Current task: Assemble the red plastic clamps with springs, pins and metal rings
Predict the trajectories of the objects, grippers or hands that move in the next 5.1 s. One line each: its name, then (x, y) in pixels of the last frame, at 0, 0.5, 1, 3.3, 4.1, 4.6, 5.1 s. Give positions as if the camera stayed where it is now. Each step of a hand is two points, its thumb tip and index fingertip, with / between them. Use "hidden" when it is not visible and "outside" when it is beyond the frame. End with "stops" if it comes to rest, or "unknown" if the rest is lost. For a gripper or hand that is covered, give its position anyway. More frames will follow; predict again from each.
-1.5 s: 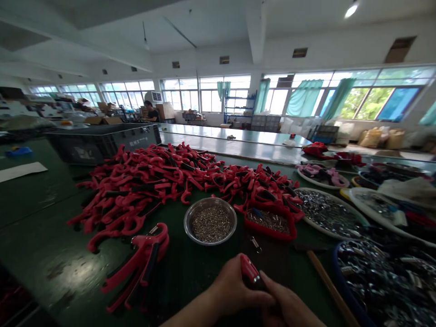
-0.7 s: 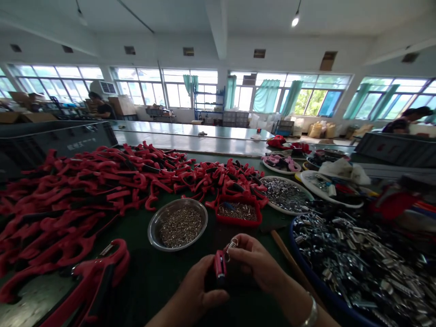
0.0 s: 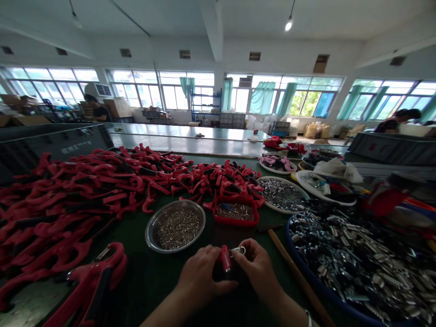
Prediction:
red plastic clamp half: (225, 260) (233, 249) (227, 247) (230, 247) (235, 241) hidden hidden
metal spring with ring: (238, 250) (245, 248) (244, 248) (246, 246) (245, 236) hidden hidden
left hand: (234, 282)/(223, 253) (241, 260)/(232, 232) (234, 209)/(233, 205) (233, 265)/(228, 245) (244, 262)/(230, 237) (198, 215)/(199, 216) (150, 187)/(151, 185)
right hand: (234, 248)/(239, 251) (272, 255)/(270, 247) (307, 297)/(304, 282) unknown

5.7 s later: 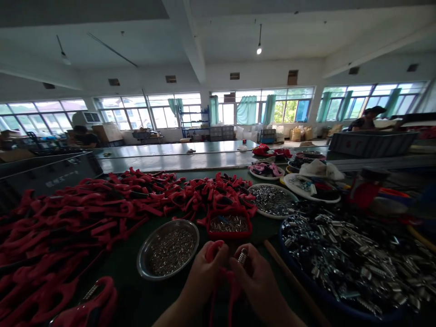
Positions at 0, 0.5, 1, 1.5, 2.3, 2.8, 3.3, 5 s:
red plastic clamp half: (234, 278) (238, 282) (243, 272) (239, 279) (238, 259) (233, 260) stops
red plastic clamp half: (214, 255) (229, 274) (237, 271) (233, 278) (235, 264) (231, 268) (234, 267) (236, 271)
metal spring with ring: (242, 258) (247, 261) (245, 254) (241, 266) (241, 246) (239, 256) (246, 261) (245, 262)
left hand: (227, 245)/(226, 249) (231, 246)/(238, 256) (238, 241)/(245, 256) (234, 245)/(239, 261) (239, 236)/(237, 239) (242, 288)/(233, 241) (229, 236)/(227, 230) (231, 255)/(235, 256)
right hand: (231, 258)/(234, 262) (238, 261)/(240, 264) (241, 259)/(236, 239) (237, 268)/(235, 278) (235, 245)/(234, 254) (246, 234)/(244, 235) (236, 218)/(236, 213) (249, 254)/(243, 257)

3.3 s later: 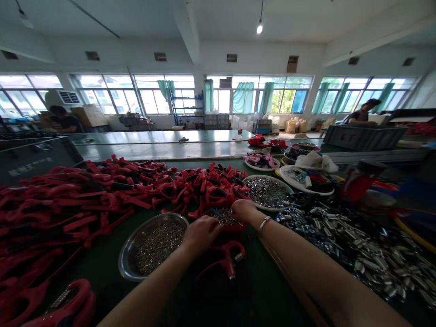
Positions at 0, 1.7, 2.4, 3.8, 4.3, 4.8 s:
red plastic clamp half: (225, 258) (227, 262) (231, 261) (228, 271) (202, 280) (202, 280)
red plastic clamp half: (227, 263) (229, 268) (229, 268) (222, 276) (217, 286) (217, 286)
metal spring with ring: (239, 257) (238, 257) (238, 256) (230, 252) (229, 253) hidden
left hand: (222, 231)/(220, 224) (224, 251)/(227, 252) (234, 279)/(232, 256) (215, 250)/(212, 239) (163, 248)/(163, 247) (158, 241)/(157, 242)
right hand: (229, 211)/(230, 206) (243, 250)/(236, 252) (255, 265)/(240, 250) (235, 222)/(236, 228) (196, 225)/(193, 224) (166, 240)/(168, 232)

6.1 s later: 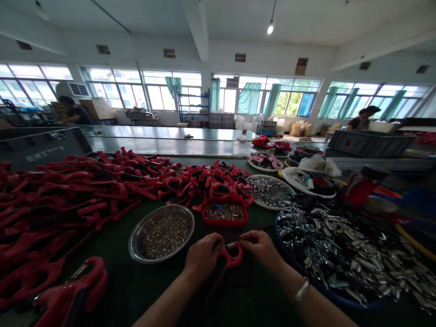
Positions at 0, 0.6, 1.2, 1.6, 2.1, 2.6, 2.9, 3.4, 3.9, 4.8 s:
red plastic clamp half: (230, 258) (227, 257) (224, 257) (223, 259) (222, 263) (224, 263) (218, 257) (206, 255) (204, 255) (226, 254)
left hand: (220, 244)/(223, 245) (221, 243)/(224, 244) (221, 243)/(224, 244) (221, 246)/(225, 247) (229, 238)/(228, 245) (230, 242)/(228, 247) (219, 233)/(218, 235) (208, 250)/(208, 248) (201, 263)/(208, 258) (221, 248)/(228, 235)
right hand: (240, 240)/(239, 239) (238, 238)/(235, 235) (240, 241)/(232, 239) (242, 249)/(230, 246) (228, 241)/(224, 242) (231, 244)/(227, 246) (231, 248)/(227, 252) (228, 252)/(223, 254) (230, 251)/(221, 247) (241, 270)/(228, 248)

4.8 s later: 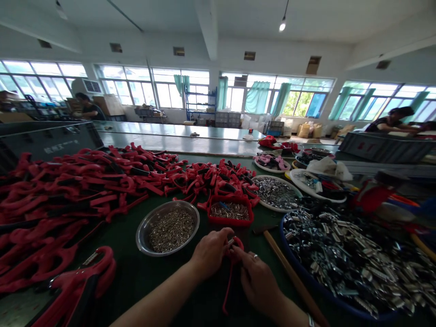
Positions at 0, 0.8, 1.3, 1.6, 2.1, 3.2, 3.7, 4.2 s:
red plastic clamp half: (233, 252) (230, 254) (230, 253) (232, 256) (234, 263) stops
red plastic clamp half: (232, 269) (232, 267) (233, 265) (236, 268) (240, 272) (240, 273) stops
metal spring with ring: (230, 243) (231, 242) (231, 242) (233, 244) (235, 250) (236, 249) (233, 248) (236, 251)
left hand: (225, 246)/(233, 234) (224, 235)/(227, 235) (217, 242)/(218, 238) (221, 244)/(221, 240) (223, 245)/(226, 240) (230, 234)/(231, 235) (227, 250)/(231, 250) (228, 258)/(239, 248)
right hand: (245, 269)/(232, 246) (246, 267)/(234, 245) (246, 264)/(235, 253) (248, 267)/(238, 257) (252, 273)/(242, 262) (251, 275)/(241, 260) (243, 263)/(239, 259) (244, 262)/(239, 258)

